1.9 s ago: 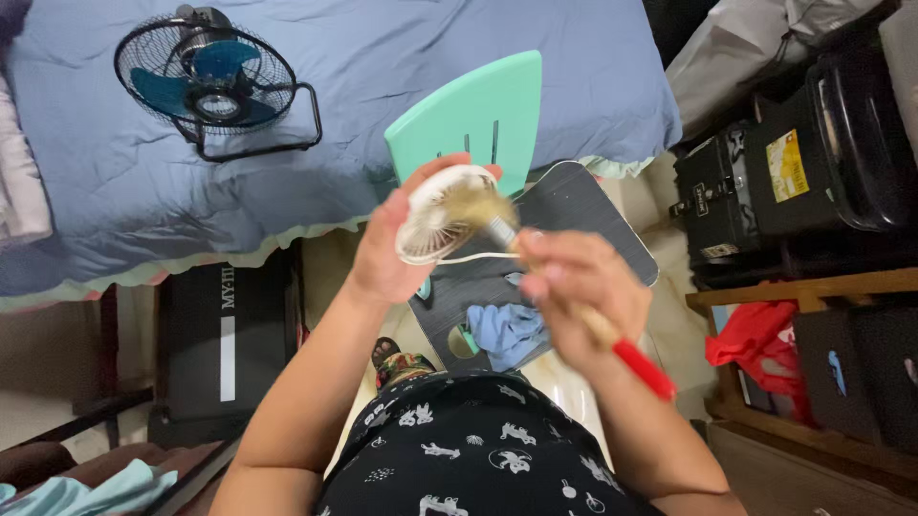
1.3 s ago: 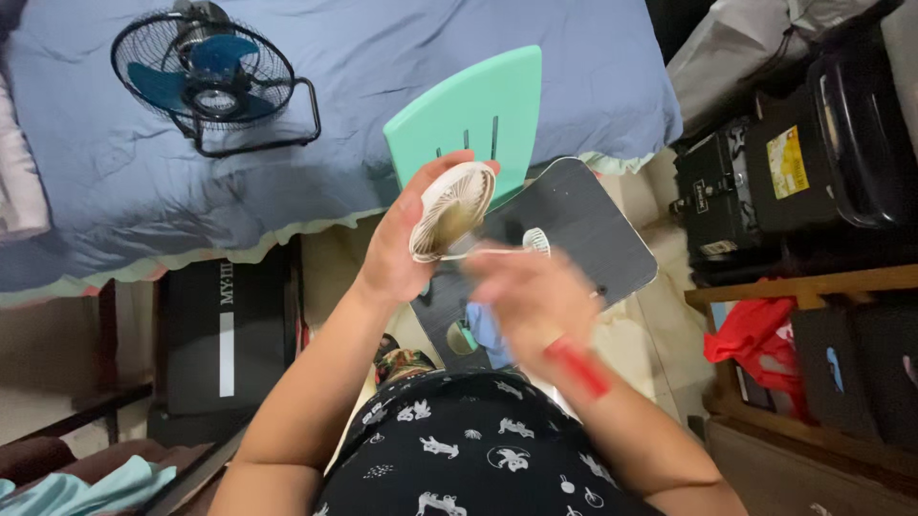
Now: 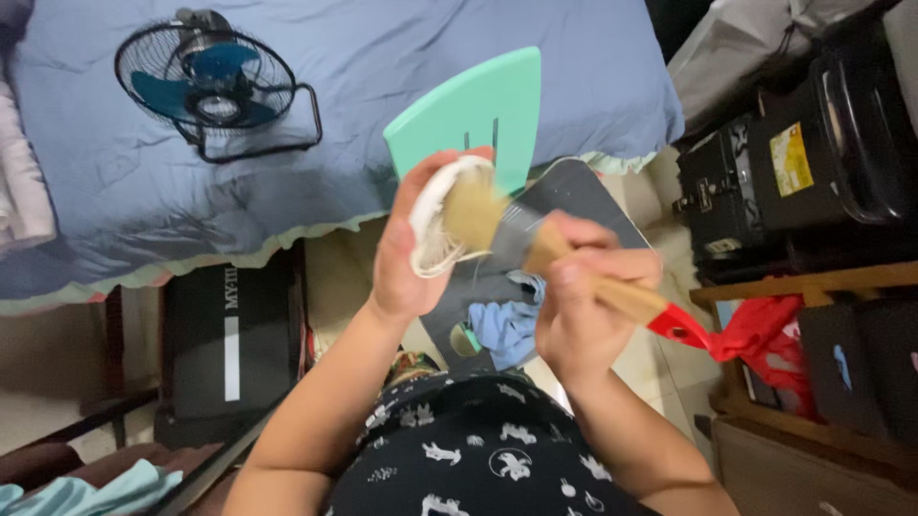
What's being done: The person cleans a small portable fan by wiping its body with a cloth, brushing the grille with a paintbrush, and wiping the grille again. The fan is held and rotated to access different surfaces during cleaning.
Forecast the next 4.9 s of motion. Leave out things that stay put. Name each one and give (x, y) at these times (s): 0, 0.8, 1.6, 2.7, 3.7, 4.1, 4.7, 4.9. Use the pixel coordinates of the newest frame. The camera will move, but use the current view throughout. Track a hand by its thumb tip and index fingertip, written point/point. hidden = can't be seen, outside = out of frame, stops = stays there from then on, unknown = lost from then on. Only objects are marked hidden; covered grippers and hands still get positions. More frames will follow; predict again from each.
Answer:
round white fan grille: (448, 215) (446, 213) (447, 221) (453, 218) (453, 220) (466, 211) stops
wooden paintbrush with red tip: (571, 269) (540, 308) (542, 301) (558, 284) (539, 300) (544, 278) (546, 298) (551, 265)
left hand: (389, 216)/(444, 147) (372, 206)/(441, 151) (382, 208)/(450, 156) (385, 194)/(459, 147) (404, 193)/(456, 156) (430, 198)/(465, 150) (430, 202)/(465, 143) (438, 210)/(478, 147)
right hand: (543, 274)/(565, 267) (519, 300)/(534, 292) (506, 301)/(528, 288) (522, 279)/(541, 276) (500, 271)/(521, 276) (510, 260)/(530, 266) (515, 267)/(533, 270) (534, 261)/(555, 266)

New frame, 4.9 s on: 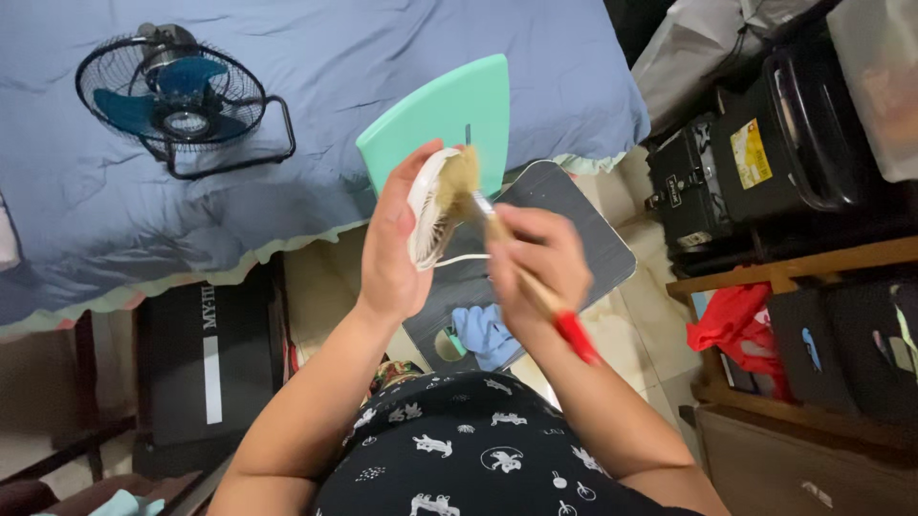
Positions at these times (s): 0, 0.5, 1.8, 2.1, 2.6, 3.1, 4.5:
round white fan grille: (435, 208) (449, 205) (434, 217) (436, 215) (439, 227) (446, 225) (416, 259)
wooden paintbrush with red tip: (515, 258) (518, 279) (528, 286) (527, 283) (532, 281) (540, 255) (460, 322)
left hand: (400, 210)/(439, 149) (416, 213)/(448, 153) (373, 215)/(431, 156) (368, 207)/(431, 155) (384, 203)/(445, 165) (395, 216)/(449, 165) (366, 213)/(423, 214)
right hand: (499, 254)/(519, 258) (498, 259)/(514, 262) (509, 279)/(528, 275) (509, 277)/(526, 271) (489, 278)/(503, 277) (534, 265)/(557, 257) (442, 305)/(438, 296)

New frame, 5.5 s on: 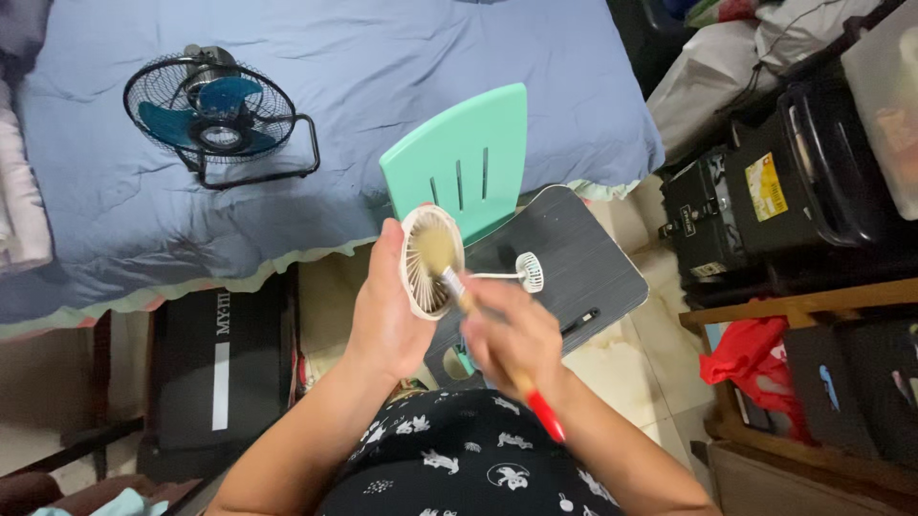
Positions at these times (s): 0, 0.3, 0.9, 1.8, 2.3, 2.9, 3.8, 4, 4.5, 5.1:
round white fan grille: (429, 264) (433, 260) (435, 261) (435, 252) (441, 250) (443, 252) (445, 247) (435, 250) stops
wooden paintbrush with red tip: (485, 331) (502, 316) (554, 306) (543, 314) (526, 343) (505, 353) (480, 388) (500, 337) (506, 351) (506, 370)
left hand: (386, 228)/(436, 218) (393, 227)/(436, 206) (395, 236)/(440, 200) (382, 225)/(440, 190) (385, 221)/(454, 200) (389, 230)/(453, 201) (397, 214)/(454, 197) (399, 217)/(452, 196) stops
right hand: (469, 320)/(478, 314) (481, 307)/(493, 301) (531, 288)/(541, 282) (509, 306)/(517, 301) (508, 309)/(515, 302) (479, 341)/(494, 332) (462, 373)/(465, 361) (466, 356)/(467, 342) (465, 354)/(469, 346) (463, 346)/(473, 344)

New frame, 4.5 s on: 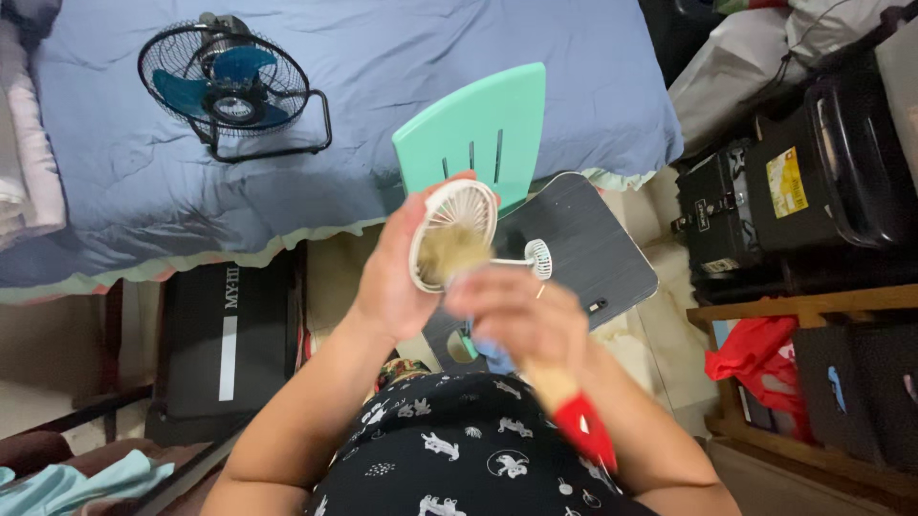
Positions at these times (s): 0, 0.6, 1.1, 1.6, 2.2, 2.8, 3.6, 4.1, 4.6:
round white fan grille: (455, 229) (450, 233) (434, 242) (441, 243) (424, 234) (431, 236) (428, 232) (422, 239) (411, 238)
wooden paintbrush with red tip: (516, 344) (516, 363) (553, 308) (545, 299) (519, 313) (560, 296) (519, 330) (566, 310) (519, 296)
left hand: (409, 202)/(469, 184) (400, 199)/(465, 179) (388, 207)/(454, 180) (398, 220)/(458, 182) (377, 217)/(435, 174) (377, 206)/(441, 171) (361, 202)/(440, 171) (358, 206)/(436, 173) (347, 219)/(418, 174)
right hand: (474, 345)/(479, 337) (473, 337)/(483, 335) (493, 285)/(509, 291) (497, 281)/(521, 276) (486, 288)/(509, 287) (509, 296)/(535, 287) (484, 300)/(507, 289) (496, 293)/(514, 288) (479, 285)/(498, 275)

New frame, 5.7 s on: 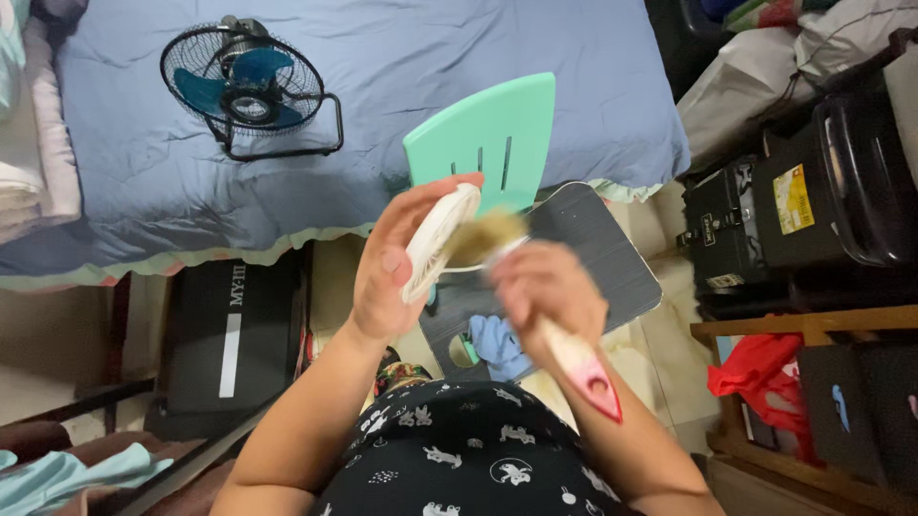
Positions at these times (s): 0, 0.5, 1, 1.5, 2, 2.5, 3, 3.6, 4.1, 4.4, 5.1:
round white fan grille: (440, 241) (426, 242) (440, 245) (445, 236) (450, 235) (451, 236) (413, 209) (413, 210) (411, 221) stops
wooden paintbrush with red tip: (536, 310) (512, 325) (502, 364) (504, 335) (513, 343) (525, 326) (522, 240) (513, 245) (492, 260) (493, 260) (509, 268)
left hand: (390, 260)/(453, 187) (387, 256)/(441, 187) (400, 269)/(450, 195) (407, 265)/(457, 189) (411, 262)/(464, 192) (416, 256)/(467, 194) (383, 214)/(415, 153) (391, 226)/(417, 166) (395, 231)/(418, 180) (394, 233)/(421, 182) (373, 219)/(410, 172)
right hand: (506, 307)/(515, 313) (479, 301)/(498, 299) (483, 326)/(498, 328) (474, 335)/(484, 321) (478, 332)/(490, 327) (483, 308)/(494, 308) (487, 234)/(499, 225) (482, 234)/(489, 230) (462, 252)/(468, 249) (467, 250)/(472, 248) (475, 256)/(478, 250)

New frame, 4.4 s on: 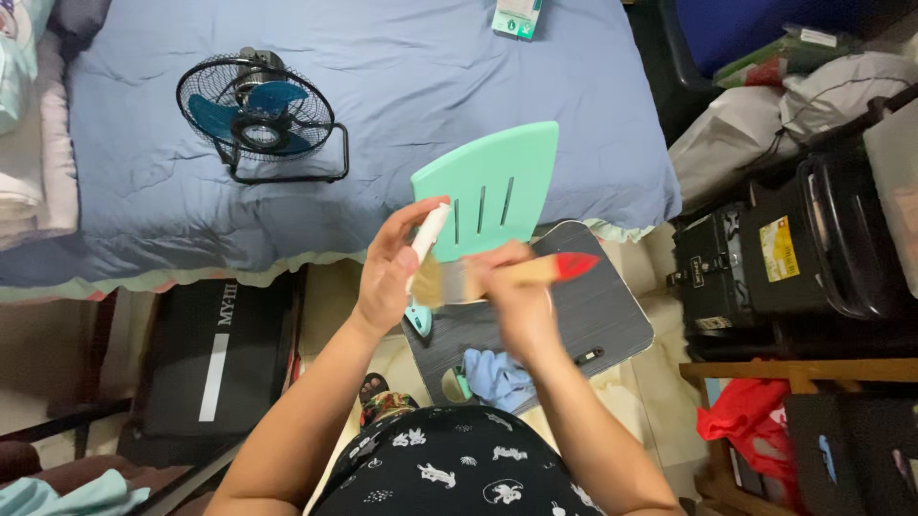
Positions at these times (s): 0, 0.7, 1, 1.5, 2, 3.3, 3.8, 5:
round white fan grille: (427, 239) (422, 239) (423, 237) (417, 235) (422, 233) (423, 240) (439, 250) (426, 306)
wooden paintbrush with red tip: (501, 278) (517, 286) (511, 284) (488, 281) (486, 296) (524, 256) (505, 287) (536, 297)
left hand: (413, 250)/(437, 202) (394, 237)/(427, 193) (400, 238)/(430, 193) (406, 233)/(428, 192) (388, 217)/(429, 190) (394, 224)/(438, 195) (400, 235)/(447, 209) (383, 264)/(444, 250)
right hand: (475, 268)/(480, 266) (485, 274)/(489, 268) (477, 269)/(477, 267) (472, 271)/(475, 267) (460, 297)/(465, 292) (514, 260)/(525, 253) (500, 275)/(506, 268) (523, 295)/(532, 282)

